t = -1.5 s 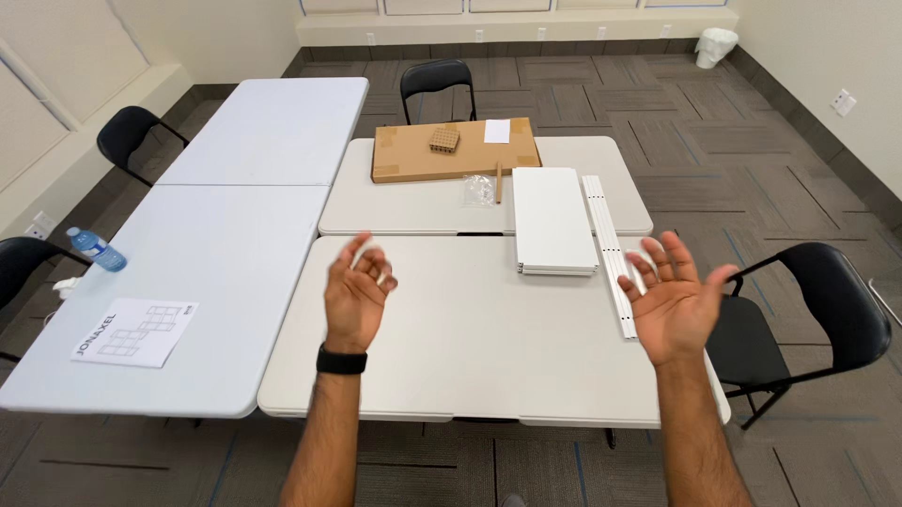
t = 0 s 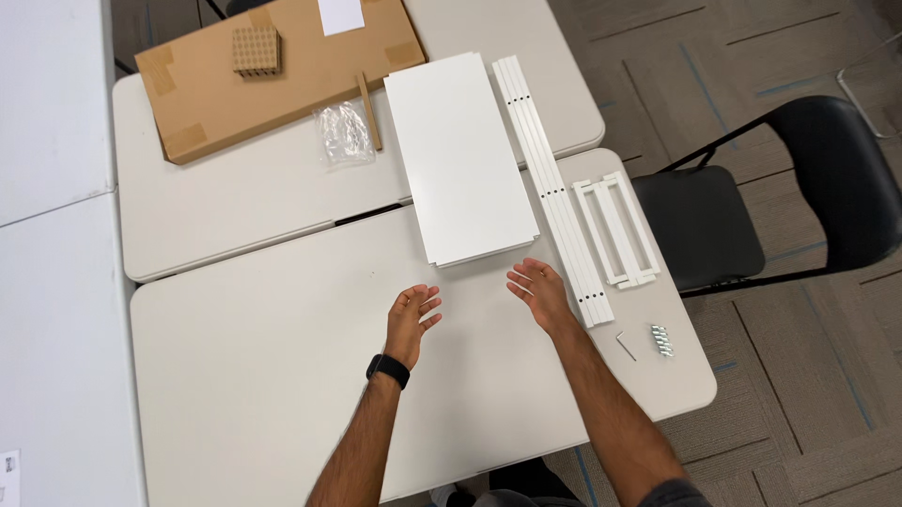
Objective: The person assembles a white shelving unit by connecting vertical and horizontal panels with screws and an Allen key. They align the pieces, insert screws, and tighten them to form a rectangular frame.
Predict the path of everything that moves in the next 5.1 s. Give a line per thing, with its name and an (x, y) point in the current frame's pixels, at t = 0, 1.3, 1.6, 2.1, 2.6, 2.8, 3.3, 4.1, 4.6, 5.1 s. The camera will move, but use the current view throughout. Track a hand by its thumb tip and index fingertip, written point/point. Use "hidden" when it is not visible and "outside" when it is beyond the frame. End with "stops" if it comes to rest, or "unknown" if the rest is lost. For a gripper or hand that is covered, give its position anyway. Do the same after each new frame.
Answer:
white shelf panel: (459, 155) (468, 158) (456, 194) (314, 299) (285, 322) (297, 328) (305, 349) (307, 359) stops
left hand: (425, 293)/(428, 291) (396, 329)/(400, 324) (326, 332)/(329, 322) (235, 310)/(192, 260) (249, 347)/(233, 340) (268, 353)/(257, 349) (293, 367)/(287, 365) (305, 369)/(300, 368) stops
right hand: (527, 264)/(525, 261) (510, 221)/(516, 219) (511, 254)/(520, 243) (400, 298)/(407, 286) (397, 309)/(409, 302) (422, 310)/(425, 296) (502, 308)/(505, 285) (563, 305)/(578, 282) (563, 304)/(573, 291) (555, 296)/(565, 292)

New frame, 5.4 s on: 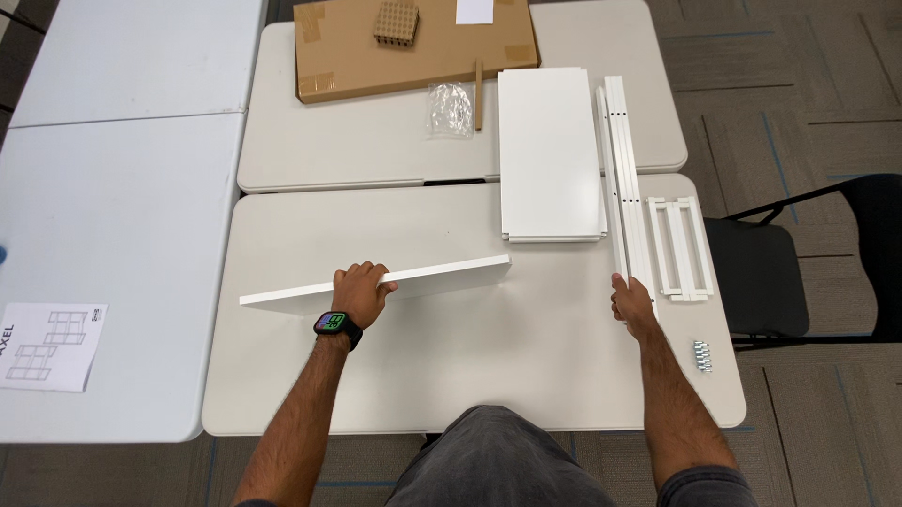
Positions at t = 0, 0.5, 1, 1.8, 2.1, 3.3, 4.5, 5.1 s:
white shelf panel: (388, 286) (379, 289) (362, 293) (345, 278) (343, 276) (330, 301) stops
long white metal post: (613, 194) (553, 190) (480, 200) (449, 161) (454, 162) (446, 198) (458, 190) (479, 183)
left hand: (397, 282)/(385, 281) (388, 286)/(377, 285) (366, 294)/(353, 289) (396, 265)/(395, 259) (396, 263)/(394, 259) (380, 289)/(384, 285) stops
right hand: (616, 277)/(612, 287) (587, 289)/(579, 303) (528, 299)/(528, 310) (491, 277)/(495, 266) (482, 265)/(486, 250) (483, 269)/(473, 264) (490, 274)/(482, 266) (499, 264)/(485, 266)

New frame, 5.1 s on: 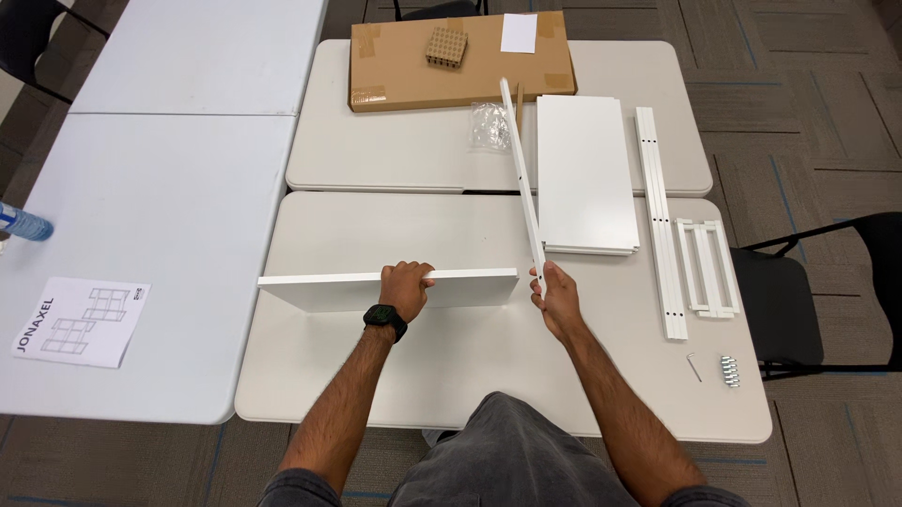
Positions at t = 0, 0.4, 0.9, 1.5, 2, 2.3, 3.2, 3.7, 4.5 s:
long white metal post: (526, 190) (525, 182) (529, 178) (549, 194) (524, 226) (523, 236) (498, 251) (522, 242) (727, 169)
left hand: (433, 281)/(431, 278) (433, 282)/(432, 280) (433, 281)/(432, 279) (451, 281)/(444, 277) (495, 261)/(474, 223) (510, 256)/(496, 215) (488, 252)/(484, 251) (500, 249)/(486, 235) (492, 249)/(484, 239)
right hand: (548, 262)/(534, 264) (538, 270)/(527, 265) (533, 266)/(526, 260) (578, 270)/(572, 257) (583, 301)/(570, 277) (598, 311)/(580, 280) (568, 303)/(564, 269) (548, 245)/(547, 240) (757, 141)/(749, 141)

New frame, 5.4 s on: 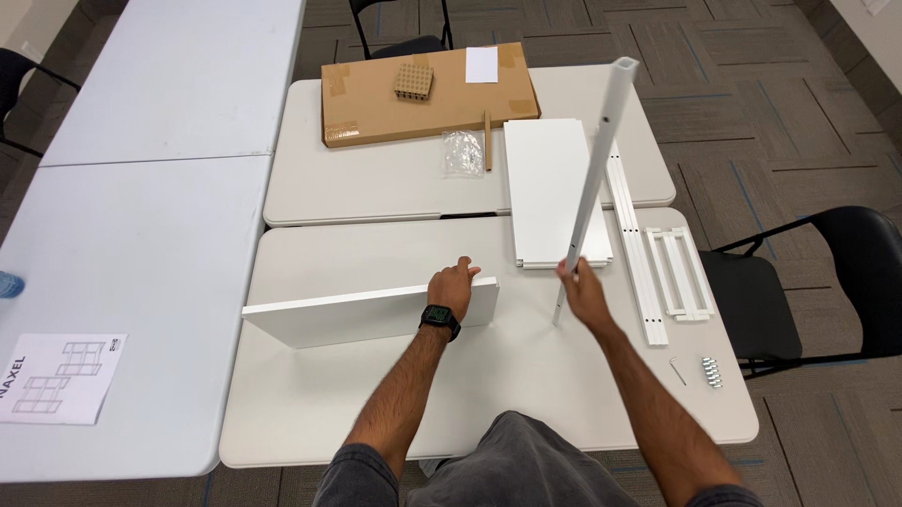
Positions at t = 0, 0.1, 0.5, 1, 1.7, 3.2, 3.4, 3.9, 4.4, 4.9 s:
long white metal post: (584, 215) (563, 211) (508, 213) (500, 232) (480, 218) (486, 208) stops
left hand: (478, 268)/(466, 265) (479, 268)/(466, 265) (490, 285)/(470, 274) (493, 290)/(478, 285) (489, 289)/(492, 277) (513, 292)/(500, 269) (513, 289)/(499, 274) (517, 295)/(498, 277) (508, 290)/(499, 278) (506, 288)/(497, 278)
right hand: (562, 262)/(562, 262) (553, 279)/(555, 280) (527, 266)/(529, 273) (508, 239)/(500, 254) (488, 232)/(481, 232) (482, 227)/(485, 226) (481, 229)/(484, 228) (477, 227)/(481, 225) (482, 229)/(485, 224) (487, 233)/(487, 232)

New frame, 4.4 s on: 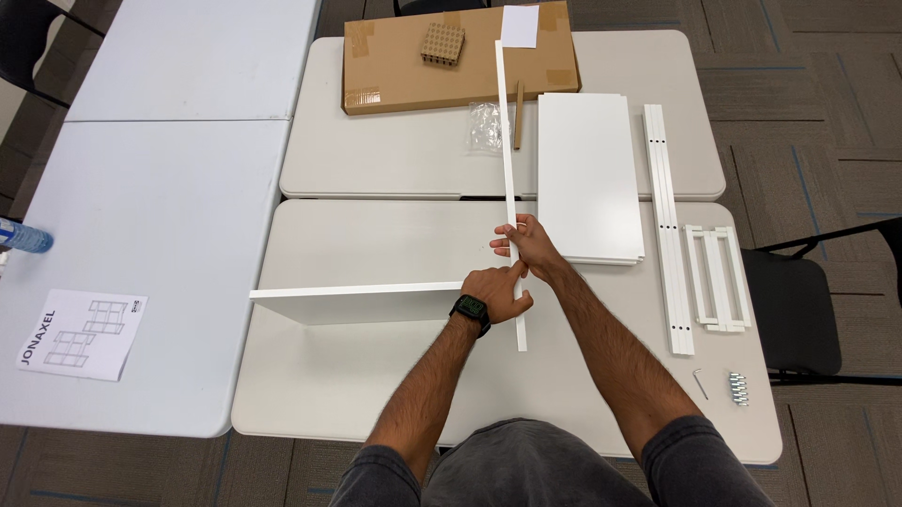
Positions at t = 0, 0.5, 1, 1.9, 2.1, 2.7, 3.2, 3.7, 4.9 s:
long white metal post: (510, 200) (509, 205) (509, 205) (515, 208) (510, 222) (507, 206) stops
left hand: (527, 295)/(519, 280) (526, 293)/(518, 280) (526, 293)/(520, 280) (505, 300)/(524, 263) (504, 302)/(527, 269) (515, 303)/(530, 275) (518, 299)/(522, 285) (539, 303)/(525, 277) (545, 302)/(517, 274)
right hand: (505, 224)/(509, 218) (510, 229)/(510, 227) (534, 300)/(510, 317) (530, 310)/(514, 322) (529, 318)/(514, 329) (530, 312)/(516, 323) (528, 308)/(515, 319) (524, 308)/(515, 317) (584, 328)/(568, 328)

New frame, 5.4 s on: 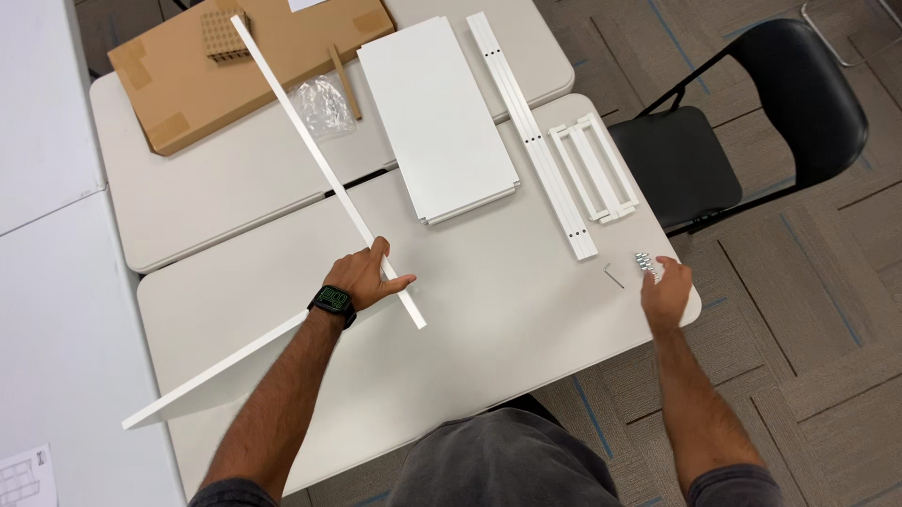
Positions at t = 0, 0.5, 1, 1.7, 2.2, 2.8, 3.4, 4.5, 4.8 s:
small silver screw: hidden hidden hidden hidden hidden (429, 274) (405, 272) hidden hidden
right hand: (646, 274)/(653, 262) (636, 263)/(637, 248) (638, 261)/(634, 256) (594, 260)/(598, 256) (544, 318)/(542, 314) (417, 255)/(422, 250) (398, 260)/(401, 261) (401, 265)/(400, 258) (402, 260)/(405, 266)

